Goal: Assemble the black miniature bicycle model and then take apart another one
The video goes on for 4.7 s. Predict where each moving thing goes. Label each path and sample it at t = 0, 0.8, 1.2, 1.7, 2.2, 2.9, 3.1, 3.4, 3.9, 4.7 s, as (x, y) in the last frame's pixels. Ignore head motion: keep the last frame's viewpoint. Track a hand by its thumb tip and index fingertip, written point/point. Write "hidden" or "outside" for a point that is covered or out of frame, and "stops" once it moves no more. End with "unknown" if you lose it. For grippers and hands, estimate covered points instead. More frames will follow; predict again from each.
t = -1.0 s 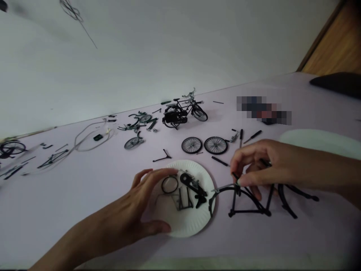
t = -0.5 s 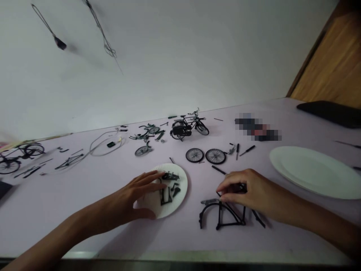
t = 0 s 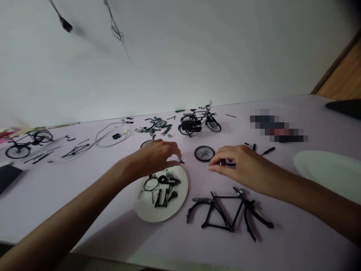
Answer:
thin black forked bicycle part: (180, 161) (165, 137) (160, 142) (154, 143) (150, 137) (156, 140) (160, 143) (163, 145) (179, 158) (184, 163)
left hand: (178, 163)/(181, 161) (159, 135)/(161, 135) (162, 147)/(162, 145) (158, 145)/(159, 145) (152, 140)/(153, 139) (157, 142)/(159, 134) (161, 145)/(163, 142) (166, 148)/(165, 145) (187, 161)/(181, 158) (198, 167)/(195, 172)
right hand: (208, 169)/(208, 170) (222, 147)/(222, 146) (175, 180)/(170, 171) (170, 178)/(165, 177) (166, 175)/(164, 180) (169, 174)/(168, 180) (171, 172)/(172, 179) (171, 170)/(170, 177) (204, 156)/(209, 150) (202, 162)/(210, 154)

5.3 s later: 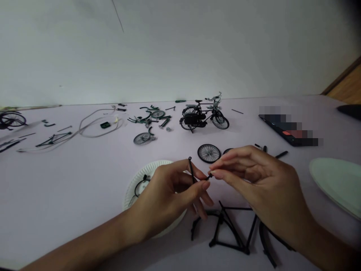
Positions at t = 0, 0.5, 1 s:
thin black forked bicycle part: (195, 176) (205, 188) (213, 194)
left hand: (213, 180)/(205, 182) (202, 199)/(204, 193) (196, 208)/(213, 207)
right hand: (214, 174)/(223, 163) (217, 183)/(222, 178) (220, 191)/(220, 188)

